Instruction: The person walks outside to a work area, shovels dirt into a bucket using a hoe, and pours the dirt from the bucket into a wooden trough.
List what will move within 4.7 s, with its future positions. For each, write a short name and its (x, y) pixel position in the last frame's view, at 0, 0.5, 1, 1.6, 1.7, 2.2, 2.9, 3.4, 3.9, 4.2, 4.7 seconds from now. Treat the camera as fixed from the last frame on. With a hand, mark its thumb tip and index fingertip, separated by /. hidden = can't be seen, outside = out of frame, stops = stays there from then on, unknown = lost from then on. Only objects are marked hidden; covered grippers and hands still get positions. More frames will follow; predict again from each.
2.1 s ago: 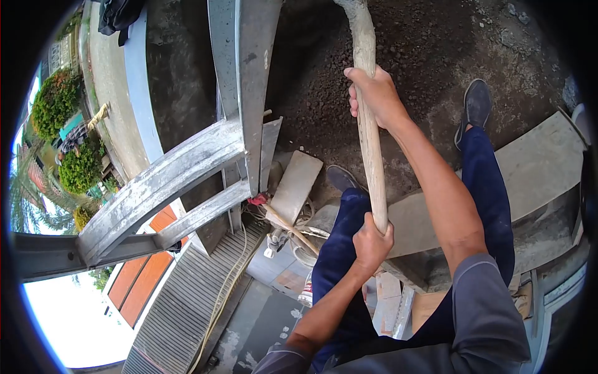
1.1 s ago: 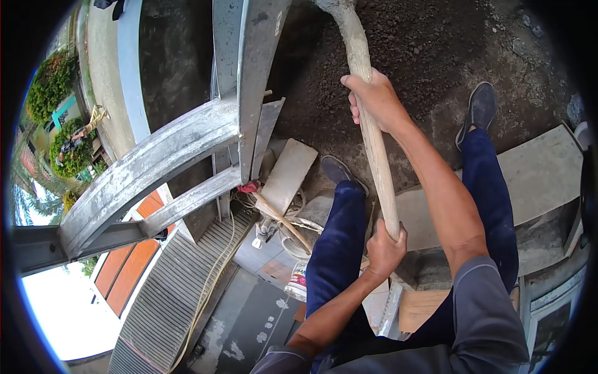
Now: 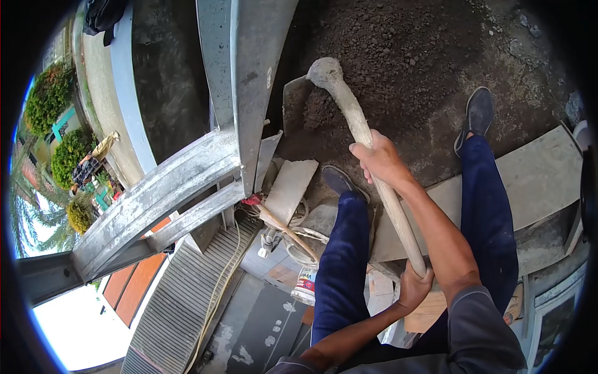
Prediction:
wooden-handled hoe: (374, 164) (339, 92) (320, 98) (368, 140) (368, 133) (316, 113) (371, 163) (365, 35) (419, 93) (461, 5) (435, 72)
left hand: (429, 263)/(419, 256) (342, 185)/(329, 182) (339, 182)/(328, 177) (409, 235)/(399, 229) (395, 231)/(385, 227) (352, 192)/(343, 191) (412, 258)/(403, 255) (376, 149)/(364, 141) (384, 224)/(372, 216) (394, 111)/(384, 99) (405, 209)/(392, 199)
right hand: (351, 142)/(356, 141) (333, 44)/(338, 49) (310, 58)/(313, 62) (347, 107)/(349, 105) (350, 99)/(351, 98) (297, 84)/(302, 85) (352, 132)/(357, 130) outside (428, 54)/(428, 60) unknown

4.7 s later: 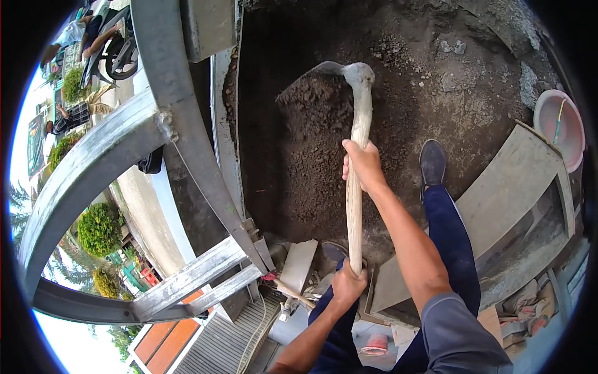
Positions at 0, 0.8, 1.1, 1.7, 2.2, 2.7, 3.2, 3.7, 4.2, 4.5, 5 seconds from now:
wooden-handled hoe: (355, 168) (318, 153) (360, 168) (351, 124) (400, 117) (383, 152) (350, 232) (312, 280) (318, 265) (325, 245) (320, 245)
pink bucket with yellow handle: (560, 129) (560, 129) (560, 129) (560, 129) (560, 129) (560, 129) (560, 129) (560, 129) (560, 129) (562, 131) (571, 113)
left hand: (362, 267)/(351, 262) (348, 239)/(337, 238) (358, 272)/(348, 269) (350, 228)/(341, 222) (379, 237)/(369, 229) (364, 277)/(352, 277) (346, 331)/(334, 329) (309, 351)/(304, 346) (308, 351)/(306, 349) (306, 351)/(303, 350) (305, 348)/(300, 346)
right hand: (346, 141)/(349, 144) (303, 120)/(310, 124) (349, 144)/(355, 146) (345, 93)/(350, 99) (398, 70)/(399, 79) (383, 115)/(384, 122) (344, 197)/(348, 199) (323, 283)/(326, 281) (542, 177)/(537, 182) (557, 120)/(558, 122) unknown

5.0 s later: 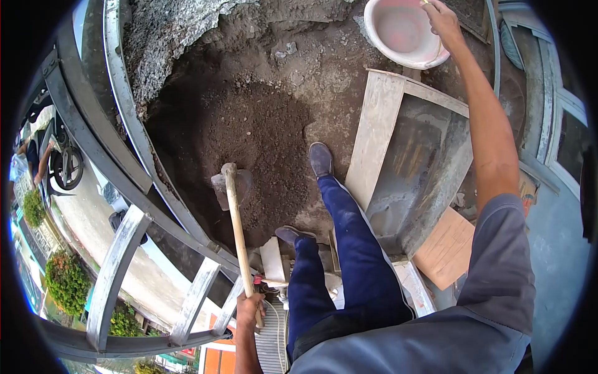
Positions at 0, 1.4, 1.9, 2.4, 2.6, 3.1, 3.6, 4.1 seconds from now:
wooden-handled hoe: (238, 234) (240, 246) (241, 247) (244, 240) (242, 208) (250, 209) (284, 215) (328, 154)
pink bucket with yellow handle: (407, 30) (332, 94) stops
left hand: (262, 296)/(260, 297) (265, 295)/(264, 296) (268, 295)/(268, 296) (293, 303)/(289, 305) (285, 281)/(279, 279) (260, 261)/(258, 262) (327, 312)/(309, 298) (319, 235)/(315, 228)
right hand: (423, 6)/(421, 7) (329, 80)/(329, 77) (275, 146)/(286, 143) (225, 223)/(232, 219) (217, 172)/(225, 168) (241, 181)/(245, 180) (259, 159)/(267, 160) (318, 131)/(324, 130)

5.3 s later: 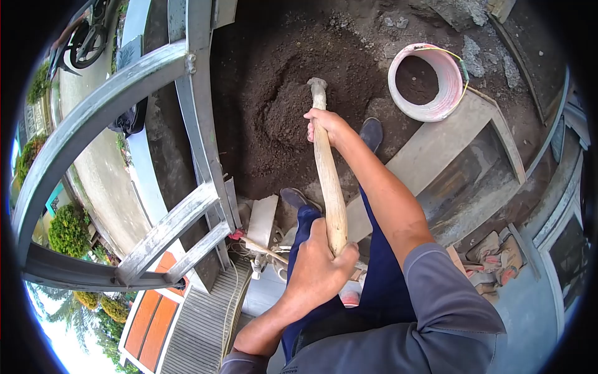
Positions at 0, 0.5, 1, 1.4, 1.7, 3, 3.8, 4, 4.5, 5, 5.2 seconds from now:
wooden-handled hoe: (323, 159) (441, 167) (417, 130) (341, 100) (297, 135) (434, 148) (371, 137) (337, 126) (289, 156) (382, 167) (418, 153)
left hand: (353, 244)/(334, 233) (417, 311)/(413, 277) (351, 202)/(350, 190) (335, 189)/(322, 187) (296, 211)/(288, 212) (375, 250)/(373, 229) (322, 235)/(317, 229) (310, 229)/(302, 229) (283, 228)/(276, 224) (349, 297)/(342, 266) (357, 255)/(356, 233)
right hand: (305, 115)/(309, 118) (436, 99)/(438, 106) (425, 98)/(428, 100) (328, 38)/(337, 41) (287, 103)/(290, 106) (447, 99)/(447, 103) (374, 99)/(378, 101) (330, 94)/(335, 93) (282, 124)/(285, 127) (383, 108)/(385, 115) (433, 104)/(435, 108)

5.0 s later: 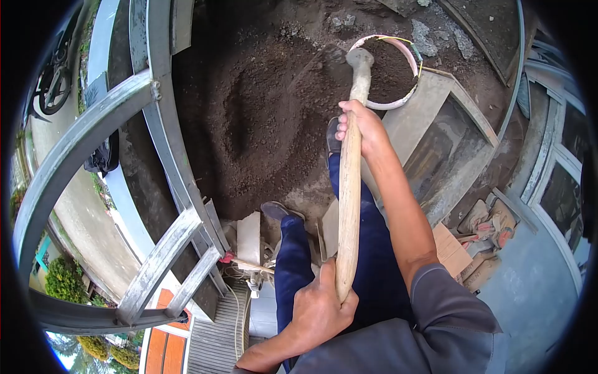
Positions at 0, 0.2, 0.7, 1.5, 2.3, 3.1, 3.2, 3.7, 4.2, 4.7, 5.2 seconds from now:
wooden-handled hoe: (351, 159) (384, 139) (368, 131) (264, 145) (262, 145) (259, 157) stops
pink bucket with yellow handle: (384, 72) (384, 72) (384, 72) (381, 73) (385, 70) (392, 153) (393, 161) (406, 174) (415, 193) (439, 208) (400, 105)
left hand: (347, 288)/(332, 258) (345, 246)/(340, 226) (329, 251)/(321, 234) (257, 214)/(246, 207) (253, 213)/(241, 206) (353, 126)/(364, 123) (359, 134)/(370, 131) (416, 174)/(402, 165) (450, 226)/(454, 206) (470, 259)/(481, 239) (377, 115)/(366, 120)
right hand: (341, 103)/(344, 108) (388, 88)/(391, 92) (374, 78)/(377, 82) (415, 48)/(419, 49) (391, 67)/(393, 75) (495, 225)/(478, 232) (488, 228)/(471, 233) (457, 225)/(450, 237) (445, 230)/(438, 242) (465, 256)/(459, 254) (452, 137)/(444, 148)

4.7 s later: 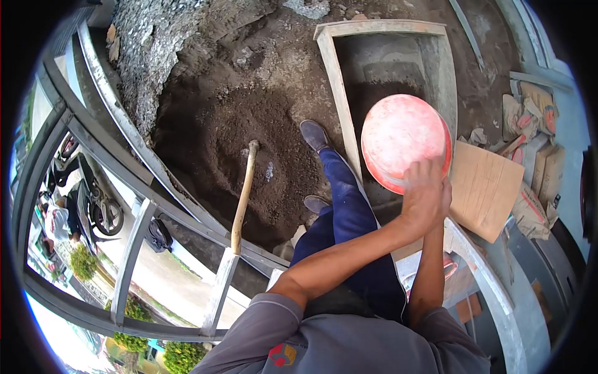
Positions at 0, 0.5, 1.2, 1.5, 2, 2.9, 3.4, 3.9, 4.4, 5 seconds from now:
wooden-handled hoe: (246, 192) (246, 192) (246, 192) (251, 196) (272, 189) (259, 201) (253, 191) (297, 130) (302, 105) (264, 149)
pink bucket with yellow handle: (406, 144) (296, 91) (290, 78) stops
left hand: (440, 186)/(434, 156) (264, 127)/(272, 130) (263, 130)/(253, 131) (248, 239)/(236, 239) (304, 249)/(301, 246) (249, 236)/(251, 241) (233, 244)/(233, 240) (275, 246)/(267, 230) (308, 193)/(300, 185) (259, 205)/(260, 207)
right hand: (455, 181)/(446, 182) (269, 114)/(288, 119) (275, 57)/(280, 52) (245, 129)/(256, 125) (236, 181)/(242, 178) (234, 188)/(237, 188) (220, 172)/(225, 172) (254, 100)/(262, 101) (251, 104)/(257, 99) (233, 133)/(239, 133)

